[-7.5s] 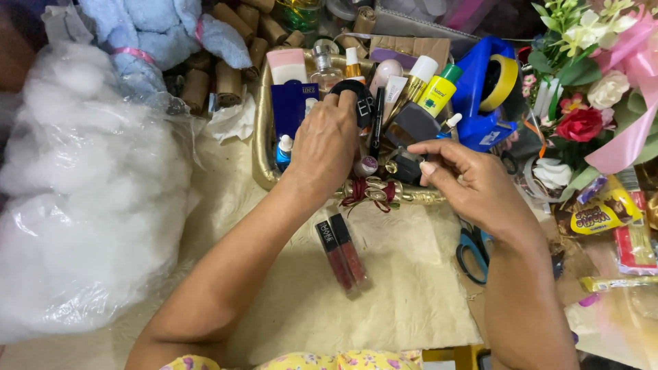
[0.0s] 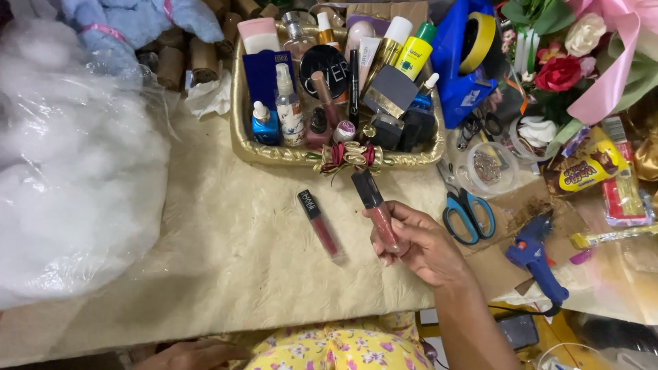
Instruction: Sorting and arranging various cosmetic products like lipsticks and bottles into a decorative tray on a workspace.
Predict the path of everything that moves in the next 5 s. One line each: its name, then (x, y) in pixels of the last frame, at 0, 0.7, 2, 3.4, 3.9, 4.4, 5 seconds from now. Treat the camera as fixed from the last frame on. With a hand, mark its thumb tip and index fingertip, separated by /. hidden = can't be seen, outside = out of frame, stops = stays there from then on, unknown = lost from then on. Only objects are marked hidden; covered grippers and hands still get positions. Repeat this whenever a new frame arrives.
pink lip gloss with square black cap: (377, 213) (355, 186) (324, 205) (297, 178) (302, 180) (304, 181) (294, 188)
left hand: outside/(256, 350) (352, 177)/(358, 189) (325, 202)/(336, 217) (289, 178)/(310, 151) (298, 185)/(314, 153) (315, 197)/(313, 153) (310, 194)/(312, 163)
right hand: (390, 223)/(372, 218) (412, 168)/(411, 141) (482, 88)/(485, 99) (447, 121)/(450, 130) (330, 201)/(319, 153) (332, 206)/(319, 143) (313, 208)/(316, 169)

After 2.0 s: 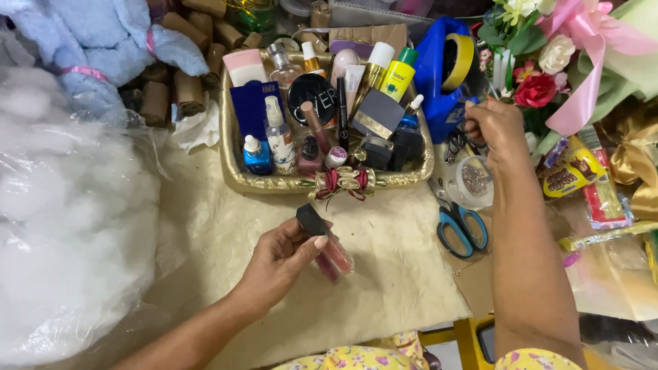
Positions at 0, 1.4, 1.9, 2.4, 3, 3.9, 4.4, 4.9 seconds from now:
pink lip gloss with square black cap: (325, 238) (295, 212) (300, 213) (301, 213) (292, 221) (306, 232) stops
left hand: (326, 236)/(337, 249) (287, 213)/(305, 183) (297, 219)/(310, 184) (314, 229)/(308, 184) (309, 226)/(309, 194) (314, 238)/(320, 216) stops
right hand: (466, 106)/(469, 116) (437, 144)/(441, 152) (330, 232)/(315, 185) (332, 235)/(314, 174) (313, 240)/(312, 199) (467, 77)/(470, 118) (471, 86)/(470, 98) (467, 103)/(469, 114)

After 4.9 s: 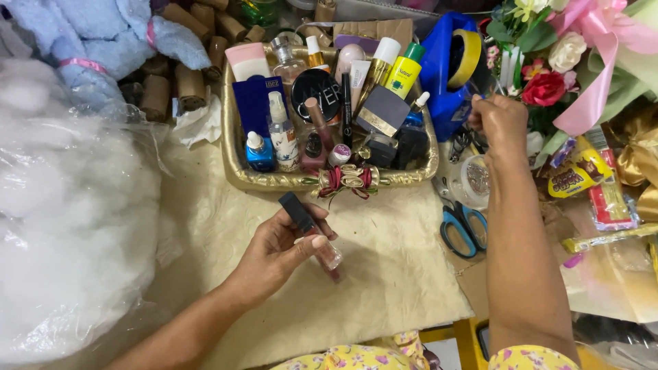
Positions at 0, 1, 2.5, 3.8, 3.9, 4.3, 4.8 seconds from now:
pink lip gloss with square black cap: (311, 230) (307, 231) (289, 221) (305, 79) (304, 56) (320, 63) (316, 55)
left hand: (321, 237)/(325, 215) (319, 235)/(324, 216) (315, 220)/(312, 215) (322, 86)/(318, 56) (312, 71)/(310, 47) (319, 82)/(308, 65) (320, 78)/(303, 62)
right hand: (473, 100)/(475, 112) (472, 115)/(474, 126) (326, 222)/(307, 189) (360, 117)/(361, 117) (358, 116)/(354, 117) (356, 111)/(340, 112) (350, 110)/(340, 107)

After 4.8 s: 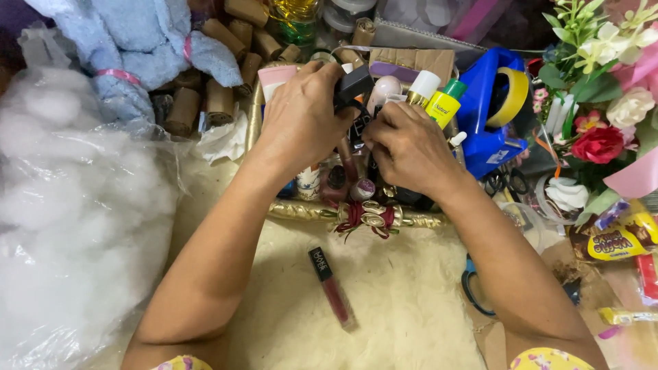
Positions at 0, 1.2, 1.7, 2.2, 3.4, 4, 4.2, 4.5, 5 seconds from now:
pink lip gloss with square black cap: (351, 88) (334, 61) (346, 118) (425, 226) (364, 242) (355, 260) (361, 262) (387, 176) (371, 142)
blue hot glue gun: (571, 292) (571, 292) (571, 292) (571, 292) (574, 342) (578, 335) (580, 336) (588, 336) (586, 338)
left hand: (351, 112)/(336, 93) (359, 51)/(326, 92) (370, 67)/(381, 100) (450, 203)/(458, 209) (377, 231)/(357, 218) (358, 262)/(364, 253) (356, 264)/(371, 251) (385, 174)/(385, 144) (377, 134)/(365, 106)
right hand: (379, 144)/(369, 140) (369, 154)/(381, 162) (403, 218)/(404, 207) (581, 356)/(588, 340) (556, 369)/(577, 331) (562, 353)/(590, 334) (562, 352)/(592, 337) stops

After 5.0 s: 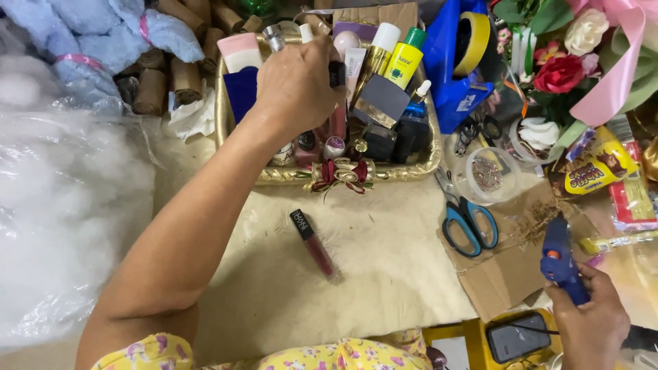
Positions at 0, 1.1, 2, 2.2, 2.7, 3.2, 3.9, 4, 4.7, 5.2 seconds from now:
pink lip gloss with square black cap: (337, 98) (327, 108) (339, 93) (335, 93) (340, 80) (323, 58) (334, 90) (334, 89) (339, 103) (337, 102)
blue hot glue gun: (559, 261) (562, 256) (513, 237) stops
left hand: (341, 88)/(326, 62) (339, 104)/(304, 90) (328, 95)/(333, 66) (325, 91)/(329, 59) (327, 70)/(323, 41) (314, 50)/(302, 9) (328, 84)/(332, 44) (330, 85)/(333, 46) (332, 101)/(348, 63) (333, 101)/(347, 64)
right hand: (548, 285)/(576, 267) (551, 282)/(578, 268) (495, 169)/(504, 136) (437, 142)/(429, 117) (377, 116)/(376, 124) (366, 115)/(362, 96) (480, 76)/(477, 90) (483, 75)/(480, 92) (479, 91)/(483, 106) (470, 97)/(472, 109)

